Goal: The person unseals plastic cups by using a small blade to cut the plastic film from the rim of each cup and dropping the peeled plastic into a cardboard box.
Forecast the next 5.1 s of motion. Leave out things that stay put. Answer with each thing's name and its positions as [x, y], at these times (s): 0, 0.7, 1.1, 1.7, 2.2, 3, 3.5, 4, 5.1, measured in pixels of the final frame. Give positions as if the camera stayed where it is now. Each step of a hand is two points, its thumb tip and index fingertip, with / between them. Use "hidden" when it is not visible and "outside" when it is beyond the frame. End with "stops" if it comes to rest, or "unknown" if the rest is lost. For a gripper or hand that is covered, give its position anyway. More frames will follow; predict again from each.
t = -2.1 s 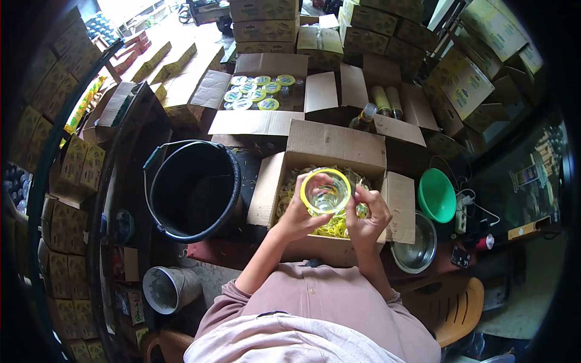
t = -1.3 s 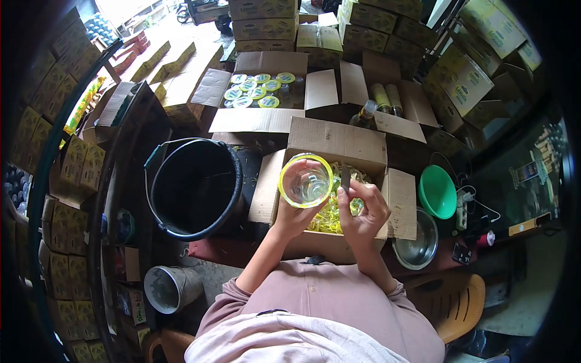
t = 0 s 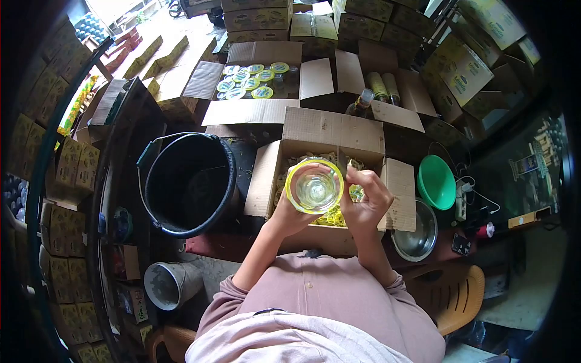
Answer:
small metal blade: [342, 164] [341, 177] [350, 173] [346, 173] [351, 171] [353, 177] [347, 176] [339, 177] [348, 178]
left hand: [331, 206]/[315, 166] [331, 203]/[313, 161] [331, 211]/[317, 165] [330, 212]/[321, 169] [328, 215]/[324, 170] [334, 209]/[325, 169] [324, 218]/[328, 181] [328, 221]/[329, 185] [336, 202]/[318, 167]
right hand: [342, 178]/[347, 167] [339, 190]/[345, 180] [346, 186]/[351, 176] [346, 188]/[348, 175] [350, 185]/[354, 171] [351, 190]/[355, 180] [351, 189]/[352, 178] [345, 190]/[345, 180] [347, 192]/[351, 180]

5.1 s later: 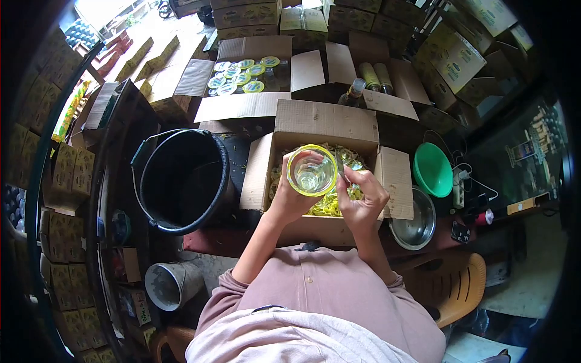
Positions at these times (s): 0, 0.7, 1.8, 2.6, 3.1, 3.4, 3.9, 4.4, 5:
clear plastic cup with yellow rim: [311, 172] [312, 174] [314, 182] [313, 181] [315, 188] [313, 175] [318, 181] [311, 180] [312, 180]
left hand: [329, 189]/[310, 155] [331, 195]/[314, 156] [327, 206]/[315, 159] [326, 203]/[319, 165] [325, 213]/[323, 169] [328, 197]/[313, 158] [325, 201]/[319, 162] [325, 199]/[318, 159] [329, 203]/[319, 162]

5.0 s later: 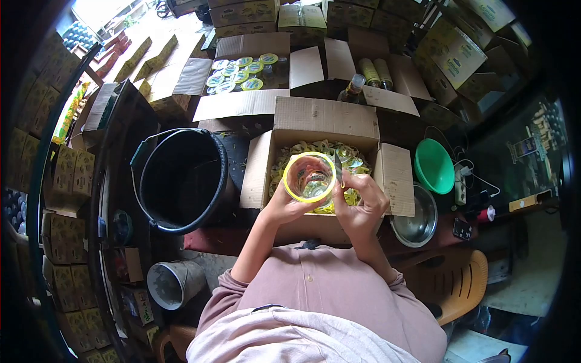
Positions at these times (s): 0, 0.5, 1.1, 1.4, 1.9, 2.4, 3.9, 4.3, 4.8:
clear plastic cup with yellow rim: [310, 179] [314, 181] [309, 171] [310, 171] [313, 172] [313, 176] [317, 178] [317, 178] [320, 186]
left hand: [327, 201]/[317, 160] [327, 206]/[320, 161] [324, 192]/[306, 148] [327, 199]/[303, 150] [326, 200]/[304, 152] [323, 205]/[307, 154] [325, 208]/[314, 154] [324, 208]/[316, 156] [321, 218]/[321, 164]

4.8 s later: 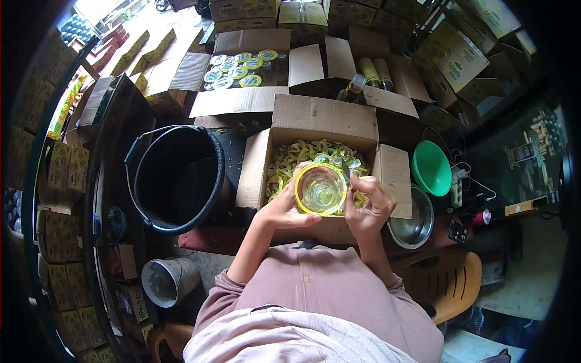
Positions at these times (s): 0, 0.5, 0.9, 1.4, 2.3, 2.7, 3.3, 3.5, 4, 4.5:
clear plastic cup with yellow rim: [320, 190] [315, 182] [319, 190] [318, 187] [303, 186] [297, 182] [286, 177] [225, 172] [181, 180] [186, 180]
small metal blade: [346, 172] [343, 179] [345, 175] [346, 174] [351, 188] [360, 194] [386, 205] stops
left hand: [321, 221]/[322, 167] [328, 208]/[320, 161] [326, 214]/[325, 170] [325, 211]/[325, 168] [315, 194]/[292, 163] [309, 196]/[283, 163] [271, 179]/[275, 147] [192, 176]/[210, 147] [173, 186]/[185, 168] [174, 224]/[223, 214]
right hand: [347, 187]/[349, 176] [342, 194]/[347, 184] [344, 190]/[347, 177] [345, 193]/[349, 181] [354, 201]/[357, 165] [369, 204]/[372, 165] [382, 212]/[401, 195] [386, 208]/[406, 193] [243, 211]/[240, 167] [202, 204]/[198, 181]

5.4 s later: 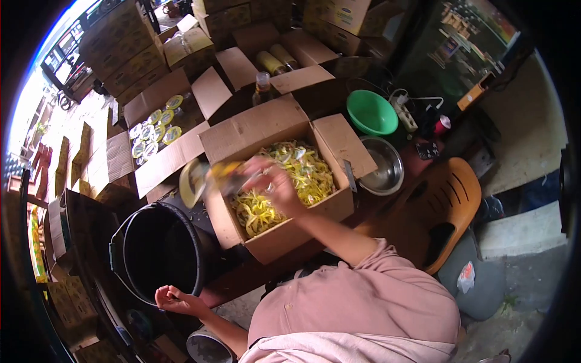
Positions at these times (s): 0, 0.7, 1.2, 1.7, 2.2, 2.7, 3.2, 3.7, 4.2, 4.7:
clear plastic cup with yellow rim: [216, 180] [261, 87] stops
small metal blade: [350, 174] [350, 174] [350, 174] [350, 174] [350, 174] [350, 174] [350, 174] [355, 174] [255, 200] [158, 252]
clear plastic cup with yellow rim: [172, 135] [172, 135] [172, 135] [172, 135] [178, 125] [192, 219] [227, 275] [147, 279] [146, 269] [153, 267]
left hand: [168, 290]/[158, 290] [168, 278]/[162, 279] [166, 276]/[162, 277] [162, 284]/[162, 285] [169, 278]/[167, 282] [205, 265]/[168, 260] [248, 278]/[236, 264] [152, 274]/[140, 268] [158, 263]/[137, 259] [169, 266]/[141, 260]
right hand: [252, 188]/[252, 169] [258, 82]/[255, 72] [272, 99]/[273, 72] [186, 144]/[187, 131] [174, 133]/[185, 108] [206, 238]/[183, 191] [343, 190]/[348, 189] [355, 184]/[360, 176] [252, 217]/[251, 199] [169, 259]/[155, 253]

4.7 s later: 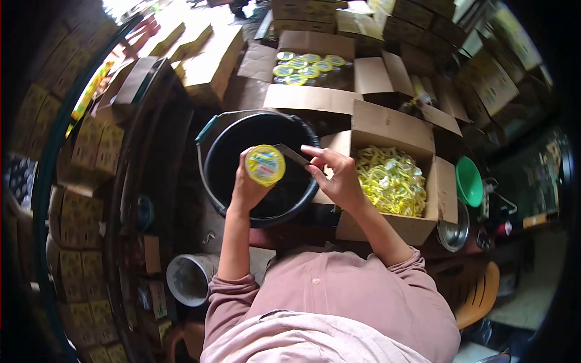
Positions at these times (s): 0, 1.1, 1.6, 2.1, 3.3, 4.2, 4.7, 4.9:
small metal blade: [292, 155] [266, 163] [268, 165] [297, 142] [260, 158] [269, 167] [312, 175] [318, 178]
clear plastic cup with yellow rim: [264, 166] [265, 168] [262, 165] [260, 161] [255, 161] [257, 161] [251, 170] [250, 178]
left hand: [278, 176]/[258, 150] [281, 177]/[259, 148] [279, 173]/[254, 147] [272, 173]/[244, 148] [271, 166]/[239, 153] [267, 171]/[242, 151] [265, 176]/[256, 149] [264, 181]/[261, 155]
right hand: [311, 168]/[305, 152] [295, 173]/[277, 163] [306, 179]/[287, 170] [316, 156]/[306, 143] [279, 175]/[269, 163] [294, 179]/[281, 170] [326, 186]/[319, 173] [332, 188]/[324, 176]

